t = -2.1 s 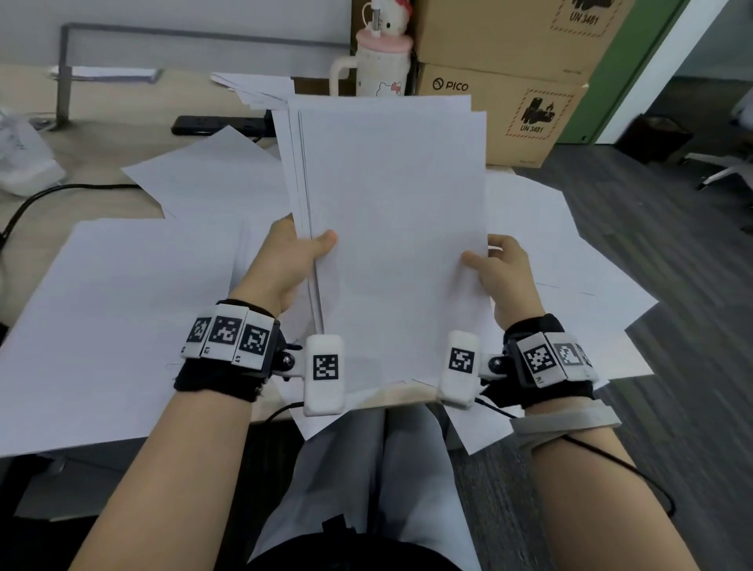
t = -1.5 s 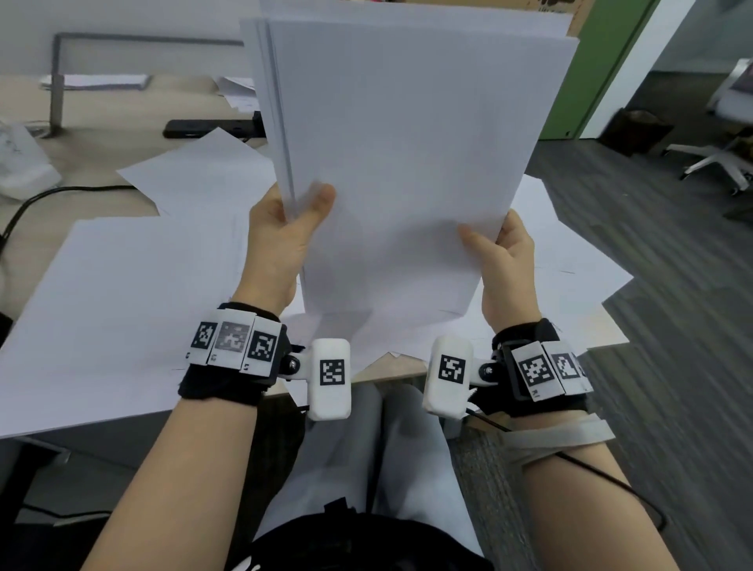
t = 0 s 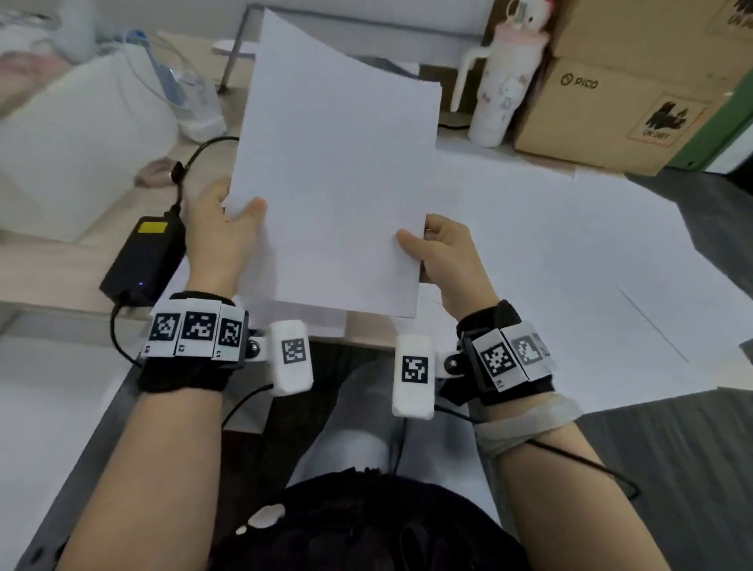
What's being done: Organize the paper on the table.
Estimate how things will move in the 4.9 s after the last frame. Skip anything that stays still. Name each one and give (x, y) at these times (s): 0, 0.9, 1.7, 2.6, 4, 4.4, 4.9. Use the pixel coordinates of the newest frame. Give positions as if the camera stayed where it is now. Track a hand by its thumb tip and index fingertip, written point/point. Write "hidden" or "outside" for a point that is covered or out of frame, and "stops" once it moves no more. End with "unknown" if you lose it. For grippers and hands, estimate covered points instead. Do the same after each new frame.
stack of white paper: (335, 188) (282, 254) (266, 249) stops
bundle of white paper sheets: hidden hidden (477, 257) (503, 240) (554, 181) (575, 146) (547, 165)
left hand: (266, 195)/(261, 177) (243, 243)/(233, 219) (458, 311)/(459, 258) (472, 291)/(495, 286) (475, 203)/(435, 189) (486, 191)/(482, 152) (505, 211)/(497, 195)
right hand: (400, 233)/(396, 230) (361, 261)/(368, 256) (531, 297)/(551, 284) (538, 281)/(526, 276) (612, 248)/(618, 221) (621, 248)/(634, 221) (586, 259)/(584, 239)

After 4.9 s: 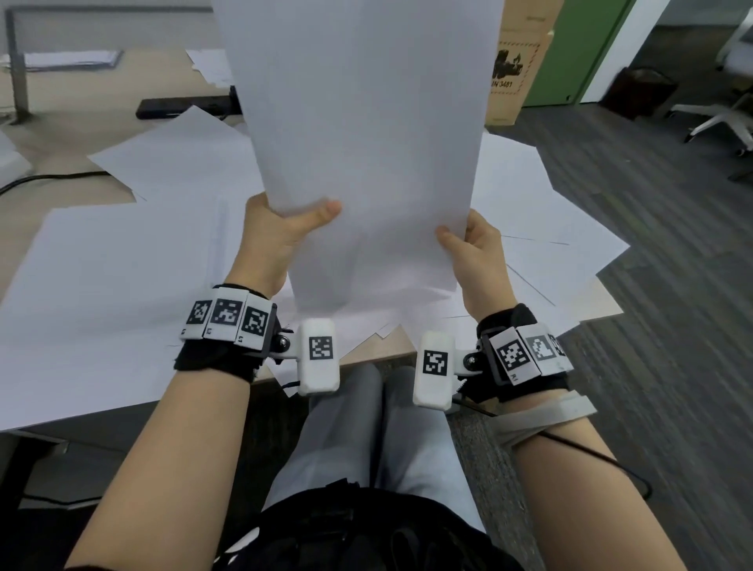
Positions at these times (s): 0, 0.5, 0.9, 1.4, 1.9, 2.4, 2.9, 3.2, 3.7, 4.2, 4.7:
bundle of white paper sheets: (367, 147) (236, 143) (197, 154) (304, 190) (360, 251) (376, 202) (441, 157) (432, 151) (271, 97) (180, 126) (182, 137)
white paper sheet: hidden (327, 314) (316, 306) (386, 316) hidden hidden hidden hidden hidden hidden hidden
left hand: (339, 206)/(326, 190) (215, 182)/(200, 181) (172, 186)/(159, 181) (266, 213)/(259, 213) (328, 258)/(327, 255) (328, 229)/(307, 227) (352, 214)/(347, 200) (365, 218)/(369, 212) (222, 117)/(224, 112) (177, 171)/(173, 183) (180, 180)/(176, 191)
right hand: (439, 234)/(431, 215) (380, 270)/(392, 251) (375, 271)/(366, 267) (443, 246)/(428, 235) (436, 293)/(430, 280) (467, 263)/(464, 228) (468, 263)/(466, 244) (457, 246)/(460, 237) (377, 161)/(375, 159) (308, 183)/(324, 165) (280, 189)/(305, 167)

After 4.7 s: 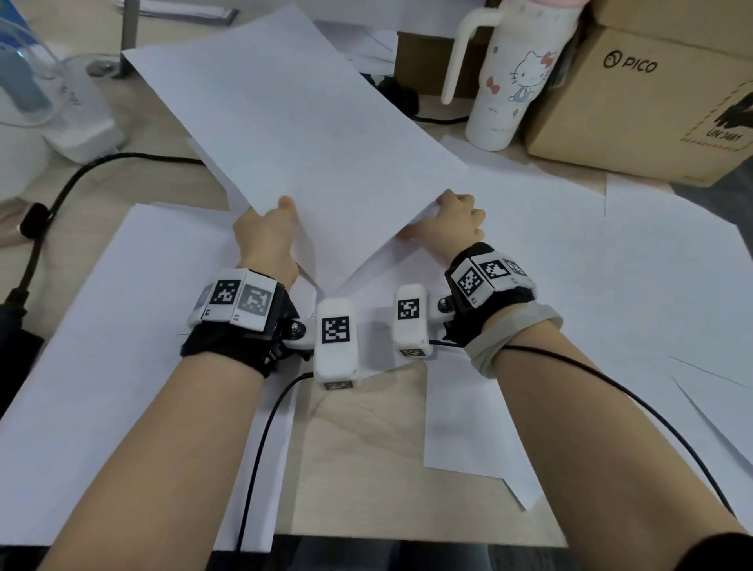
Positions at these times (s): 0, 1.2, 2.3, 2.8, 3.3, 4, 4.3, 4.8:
bundle of white paper sheets: (300, 141) (396, 188) (526, 278) (568, 195) (617, 219) (745, 261) (722, 274) (692, 281)
left hand: (287, 198)/(277, 205) (353, 227)/(350, 231) (433, 293)/(370, 277) (444, 245)/(447, 224) (491, 279)/(489, 279) (587, 258)/(606, 265) (612, 267)/(590, 248) (588, 271)/(592, 246)
right hand: (399, 226)/(433, 199) (542, 257)/(524, 246) (599, 364)/(604, 341) (642, 365)/(655, 334) (590, 355)/(603, 340) (751, 333)/outside outside outside

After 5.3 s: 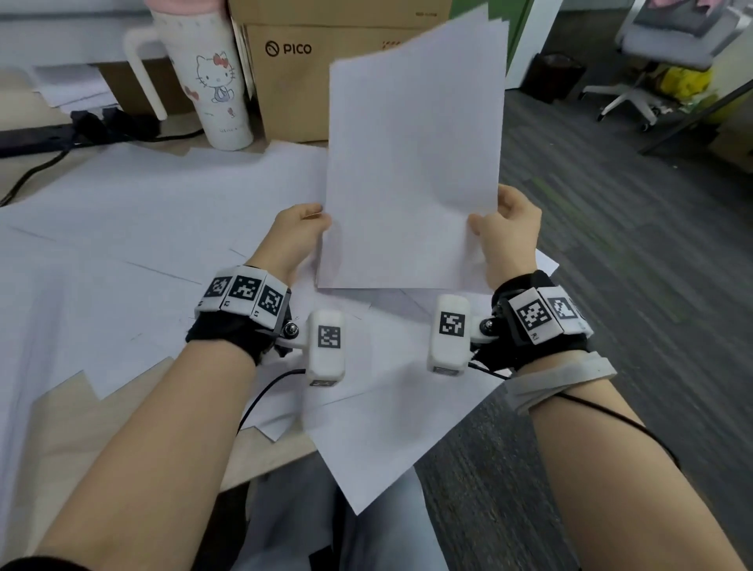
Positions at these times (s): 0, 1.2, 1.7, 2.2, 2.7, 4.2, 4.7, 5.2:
bundle of white paper sheets: (412, 171) (435, 221) (426, 237) (450, 270) (420, 292) (339, 257) (275, 230) (278, 229)
white paper sheet: (253, 206) (264, 261) (255, 256) (150, 196) (268, 143) hidden hidden hidden
white paper sheet: hidden (34, 277) (34, 277) (34, 277) (34, 277) (34, 277) (24, 222) (37, 182)
left hand: (329, 220)/(326, 211) (256, 303)/(248, 288) (269, 311)/(268, 308) (251, 218)/(264, 193) (216, 154)/(224, 87) (204, 291)/(187, 271) (154, 255)/(152, 248) (156, 225)/(152, 228)
right hand: (475, 226)/(470, 193) (477, 311)/(473, 285) (473, 331)/(480, 311) (475, 351)/(483, 342) (474, 358)/(480, 340) (413, 290)/(401, 270) (349, 252)/(333, 240) (345, 256)/(337, 245)

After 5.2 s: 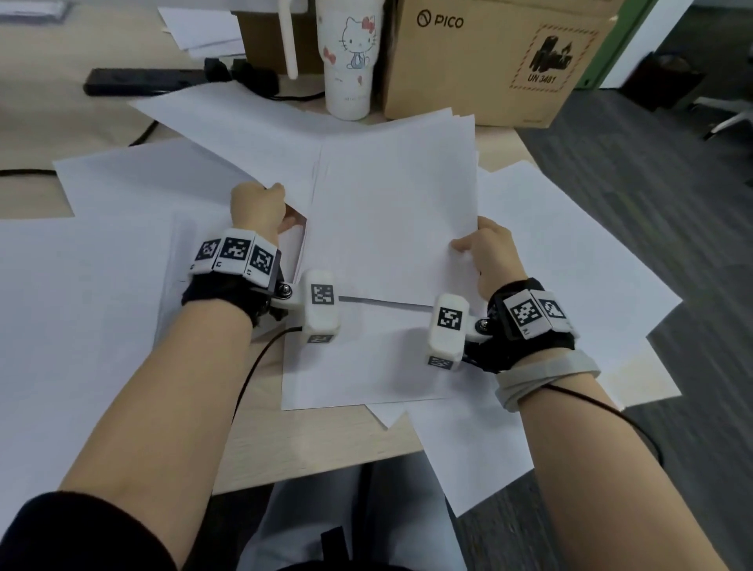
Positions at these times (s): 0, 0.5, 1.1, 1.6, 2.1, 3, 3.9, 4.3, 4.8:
bundle of white paper sheets: (394, 212) (384, 224) (395, 326) (371, 311) (360, 206) (384, 213) (454, 305) (448, 309) (448, 310)
white paper sheet: (253, 141) (157, 98) (294, 324) (359, 494) hidden hidden hidden hidden hidden
white paper sheet: (371, 353) (371, 353) (371, 353) (371, 353) (371, 353) (371, 353) (371, 353) (334, 287) (344, 269)
left hand: (279, 187)/(279, 192) (213, 158)/(227, 175) (210, 212)/(222, 183) (277, 302)/(286, 262) (248, 257)/(249, 237) (246, 224)/(273, 241) (272, 297)/(292, 327) (307, 317)/(299, 336) (331, 312)/(324, 319)
right hand: (459, 253)/(450, 239) (459, 270)/(451, 249) (449, 315)/(446, 298) (451, 338)/(450, 334) (462, 325)/(448, 281) (451, 312)/(450, 276) (513, 340)/(512, 344) stops

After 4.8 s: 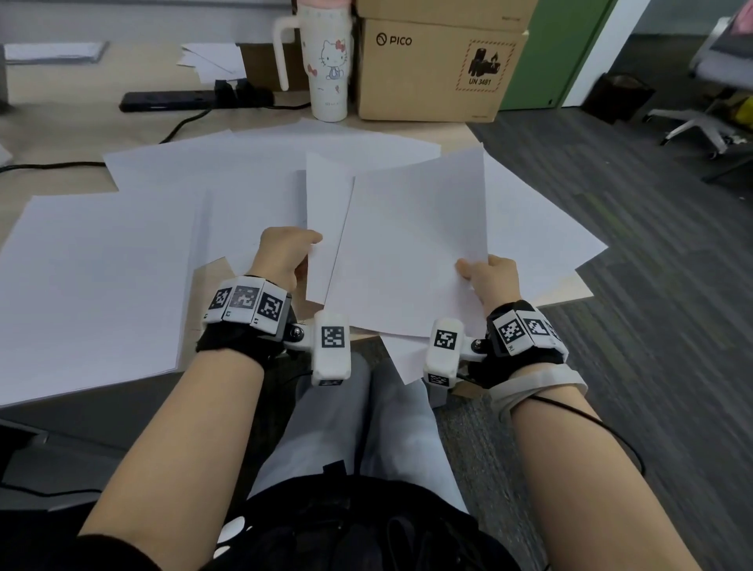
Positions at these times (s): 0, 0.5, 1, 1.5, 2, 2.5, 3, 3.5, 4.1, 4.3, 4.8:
bundle of white paper sheets: (412, 247) (413, 248) (419, 260) (407, 257) (424, 229) (433, 251) (425, 258) (398, 256) (407, 305) (414, 267) (396, 260)
white paper sheet: (329, 224) (299, 174) (329, 165) (378, 239) (421, 227) hidden hidden hidden hidden hidden hidden
white paper sheet: (406, 356) (406, 356) (406, 356) (406, 356) (406, 356) (353, 246) (349, 226) (271, 171) (334, 147) (355, 230) (392, 257)
left hand: (319, 241)/(313, 241) (265, 200)/(277, 206) (291, 162)/(309, 154) (320, 253)/(323, 237) (325, 241)/(314, 238) (340, 252)/(343, 248) (340, 239)/(344, 253) (218, 150)/(217, 180) (244, 108)/(246, 137) (283, 174)/(283, 185) (327, 211)/(327, 219)
right hand: (460, 267)/(460, 271) (460, 267)/(465, 274) (458, 267)/(464, 273) (456, 252)/(461, 271) (477, 259)/(477, 249) (485, 281)/(489, 282) (481, 281)/(490, 282) (448, 275)/(459, 275) (450, 278)/(446, 267) (456, 256)/(459, 259) (440, 271)/(440, 264)

